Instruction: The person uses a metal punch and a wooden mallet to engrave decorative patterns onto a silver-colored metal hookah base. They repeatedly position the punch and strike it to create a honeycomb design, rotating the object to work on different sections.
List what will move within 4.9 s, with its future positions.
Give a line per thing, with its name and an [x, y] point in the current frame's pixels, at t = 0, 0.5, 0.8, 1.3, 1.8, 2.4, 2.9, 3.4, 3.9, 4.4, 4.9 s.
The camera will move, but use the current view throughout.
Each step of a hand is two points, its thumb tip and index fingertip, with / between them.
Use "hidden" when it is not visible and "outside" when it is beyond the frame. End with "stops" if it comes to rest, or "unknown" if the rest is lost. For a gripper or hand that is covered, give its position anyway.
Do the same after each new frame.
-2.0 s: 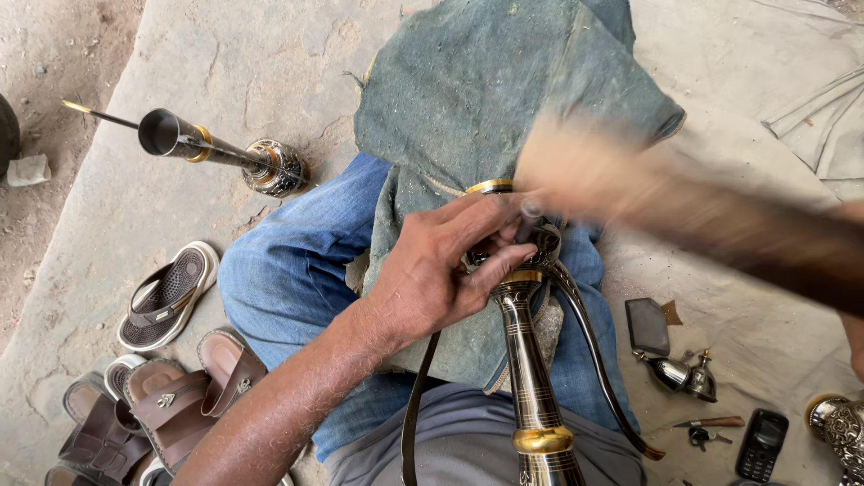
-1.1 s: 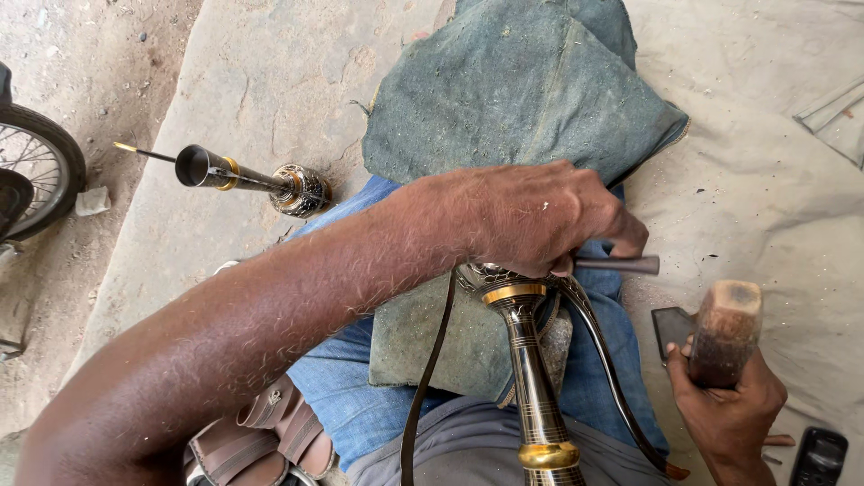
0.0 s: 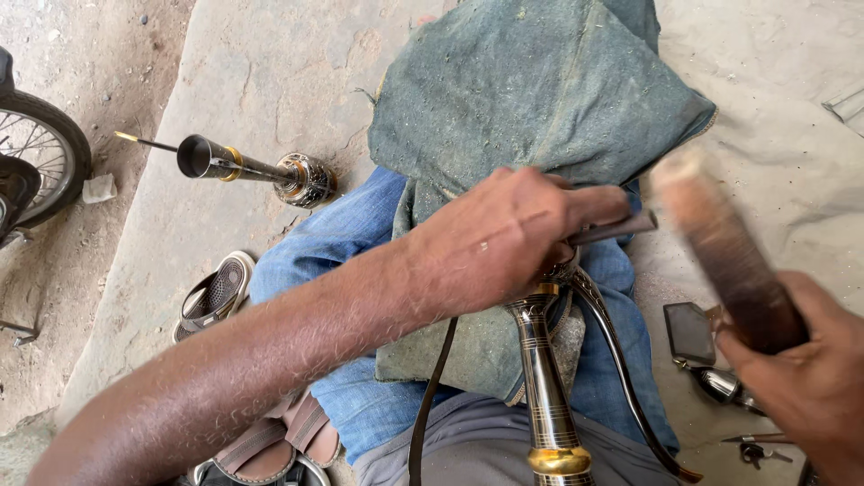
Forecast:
wooden mallet: [729, 254] [706, 195] [776, 97] [730, 216] [799, 314] [761, 371] [714, 421] [773, 371] [761, 234] [684, 163] [678, 130]
metal punch: [610, 229] [542, 220] [499, 227] [480, 283] [582, 271] [572, 283] [551, 328] [550, 214] [545, 222] [489, 211] [438, 219]
left hand: [573, 234]/[625, 202] [529, 266]/[534, 210] [499, 275]/[488, 225] [492, 298]/[486, 252] [549, 267]/[607, 248] [551, 263]/[610, 265] [549, 294]/[574, 316] [518, 244]/[554, 189] [510, 249]/[539, 205] [483, 254]/[489, 194] [462, 253]/[445, 200]
right hand: [716, 322]/[735, 302] [790, 277]/[798, 259] [804, 255]/[811, 239] [844, 272]/[851, 259] [700, 376]/[715, 351] [657, 364]/[679, 359] [642, 354]/[670, 360] [706, 357]/[737, 323] [749, 333]/[773, 301] [735, 240]/[719, 157] [760, 228]/[761, 148]

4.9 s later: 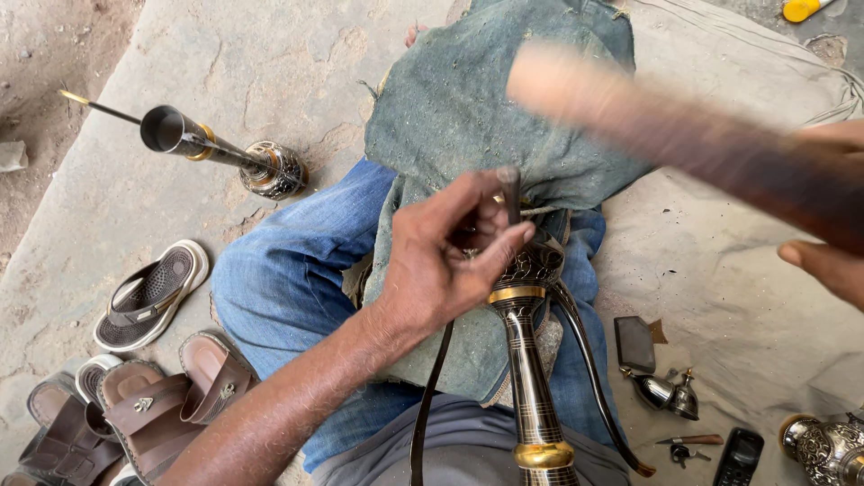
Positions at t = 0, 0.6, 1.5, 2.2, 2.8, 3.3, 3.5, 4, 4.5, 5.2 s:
wooden mallet: [695, 146] [751, 323] [792, 330] [759, 322] [705, 348] [717, 335] [696, 328] [778, 314] [841, 369] [817, 241]
metal punch: [510, 197] [640, 237] [635, 263] [690, 295] [706, 331] [699, 319] [705, 311] [708, 291] [669, 238] [712, 260]
left hand: [528, 232]/[522, 179] [600, 260]/[657, 221] [599, 277]/[646, 247] [666, 281]/[723, 281] [720, 296]/[726, 319] [684, 277]/[654, 305] [704, 276]/[694, 296] [678, 287]/[739, 267] [661, 278]/[668, 245] [686, 293]/[715, 250]
right hand: [759, 234]/[766, 167] [689, 408]/[721, 363] [713, 408]/[733, 390] [686, 352]/[704, 346] [680, 332]/[707, 328] [676, 339]/[696, 343] [671, 346]/[694, 349] [729, 354]/[748, 355] [784, 346]/[796, 355] [795, 330]/[812, 322]

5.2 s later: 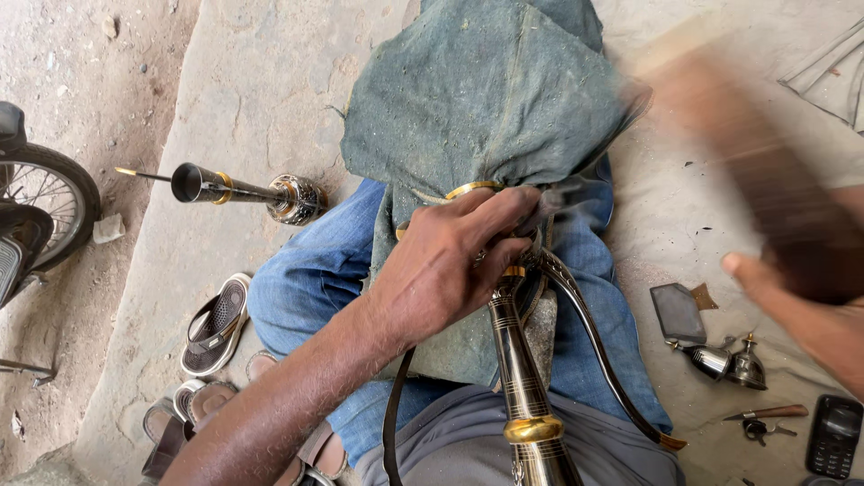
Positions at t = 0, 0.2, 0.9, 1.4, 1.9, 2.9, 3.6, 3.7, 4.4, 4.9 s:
wooden mallet: [749, 169] [714, 229] [706, 304] [777, 310] [731, 270] [692, 157] [711, 139] [690, 202] [692, 292] [775, 276]
metal punch: [537, 212] [555, 213] [590, 275] [580, 212] [585, 221] [521, 175] [549, 181] [556, 186] [586, 238] [599, 210]
left hand: [524, 247]/[535, 202] [533, 247]/[556, 195] [566, 246]/[609, 256] [541, 238]/[591, 192] [551, 246]/[612, 208] [520, 219]/[503, 180] [526, 221]/[543, 171] [533, 223]/[554, 171] [552, 235]/[594, 209] [564, 237]/[616, 187]
right hand: [740, 269]/[762, 257] [720, 293]/[741, 292] [657, 319]/[674, 318] [703, 322]/[734, 306] [674, 331]/[715, 288] [733, 241]/[740, 234] [713, 250]/[722, 182] [716, 269]/[731, 210] [696, 337]/[733, 306] [702, 334]/[713, 319]

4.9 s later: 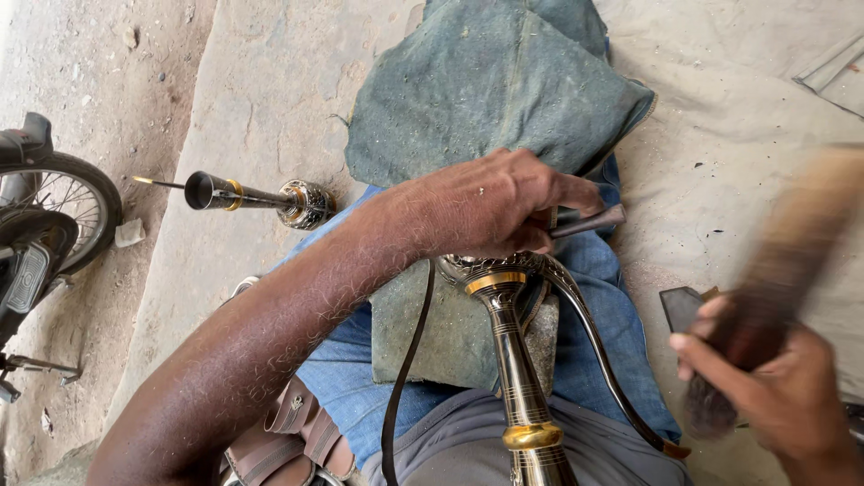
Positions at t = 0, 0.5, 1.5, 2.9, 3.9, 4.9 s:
wooden mallet: [772, 286] [766, 288] [751, 328] hidden hidden hidden
metal punch: [586, 223] [583, 209] [584, 240] [251, 329] hidden hidden
silver and gold ewer with spout and handle: [510, 340] [510, 340] [510, 340] [510, 340] [478, 403] [325, 305]
pale cord: hidden hidden hidden [304, 273] [320, 282] [283, 420]
left hand: [552, 249]/[603, 200] [548, 243]/[590, 200] [545, 238]/[570, 242] [268, 347]/[255, 335] [263, 313]/[249, 294] [221, 484]/[206, 468]
right hand: [699, 344]/[710, 329] [680, 331]/[689, 329] [659, 304]/[682, 306] [563, 397]/[570, 374] outside [319, 346]/[328, 303]

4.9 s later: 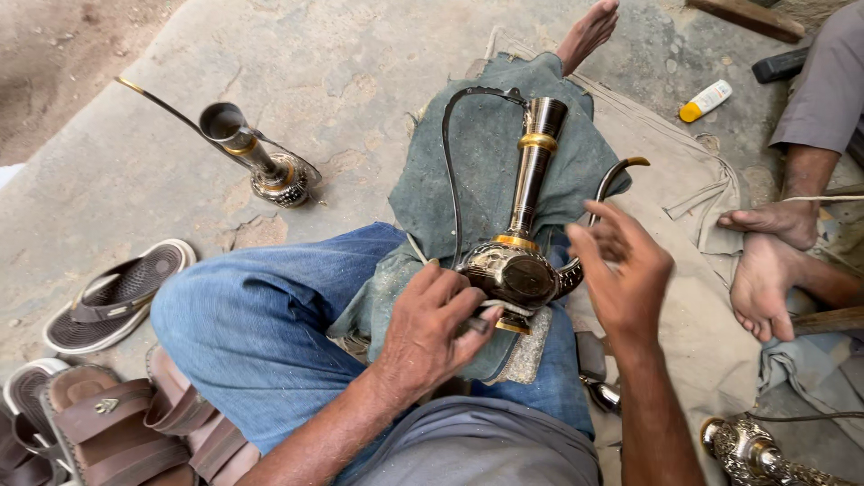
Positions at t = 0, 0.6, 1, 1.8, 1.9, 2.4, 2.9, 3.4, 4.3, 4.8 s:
wooden mallet: hidden hidden hidden hidden hidden hidden [632, 338] [708, 347] [650, 327] [709, 271]
metal punch: hidden [390, 281] [389, 294] [405, 308] [406, 306] [421, 247] [610, 205] [646, 228] [639, 243] [630, 225]
silver and gold ewer with spout and handle: [522, 223] [536, 209] [535, 212] [531, 237] [532, 228] stops
work pad covered in grey-green cloth: [483, 209] [488, 216] [484, 214] [489, 232] [490, 232] [491, 216] stops
pale cord: [466, 308] [518, 268] stops
left hand: [497, 316]/[481, 304] [404, 261]/[404, 248] [410, 284]/[419, 270] [422, 284]/[430, 278] [425, 284]/[430, 279] [434, 258]/[428, 237] [606, 234]/[612, 210] [625, 247]/[654, 218] [620, 257]/[644, 228] [622, 252]/[635, 220]
right hand: [573, 233]/[588, 205] [593, 309]/[552, 298] [580, 300]/[549, 292] [588, 301]/[586, 280] [597, 309]/[600, 289] [629, 346]/[632, 337] [620, 371]/[634, 368] [654, 351]/[669, 344] [646, 347]/[656, 365] [672, 339]/[688, 341]

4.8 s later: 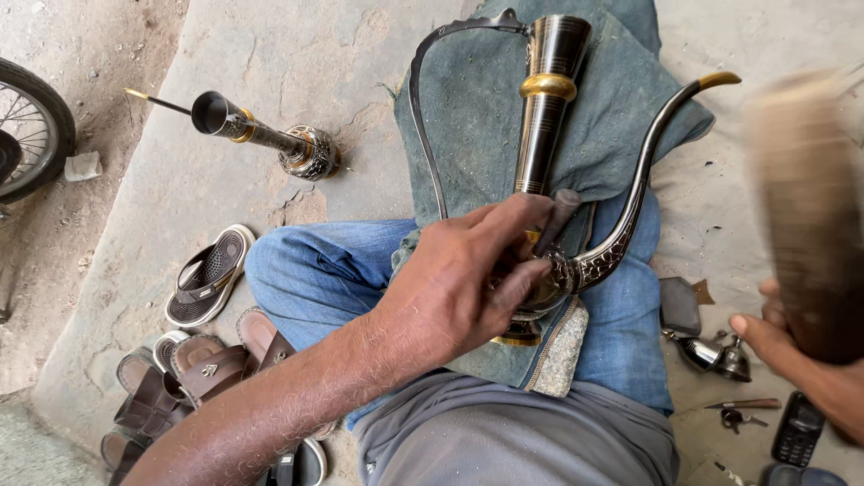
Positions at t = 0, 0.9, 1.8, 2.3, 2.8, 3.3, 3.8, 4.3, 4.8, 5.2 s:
wooden mallet: [813, 223] [692, 376] [722, 379] [715, 404] [774, 326] [795, 114] [740, 74] [714, 89] [744, 326] [758, 398]
metal punch: [555, 223] [568, 310] [566, 284] [559, 305] [545, 244] [475, 234] [445, 247] [418, 232] [590, 256] [608, 278]
left hand: [543, 270]/[561, 214] [547, 285]/[596, 293] [525, 290]/[602, 272] [556, 269]/[591, 291] [508, 256]/[555, 217] [462, 275]/[472, 217] [443, 287]/[436, 234] [446, 270]/[425, 214] [550, 261]/[619, 237] [583, 246]/[638, 256]
right hand: [737, 329]/[766, 331] [628, 397]/[648, 402] [630, 407]/[658, 396] [633, 395]/[667, 379] [694, 346]/[748, 292] [738, 265]/[785, 281] [705, 206]/[746, 211] [777, 243]/[803, 242] [641, 382]/[684, 348] [646, 367]/[688, 359]

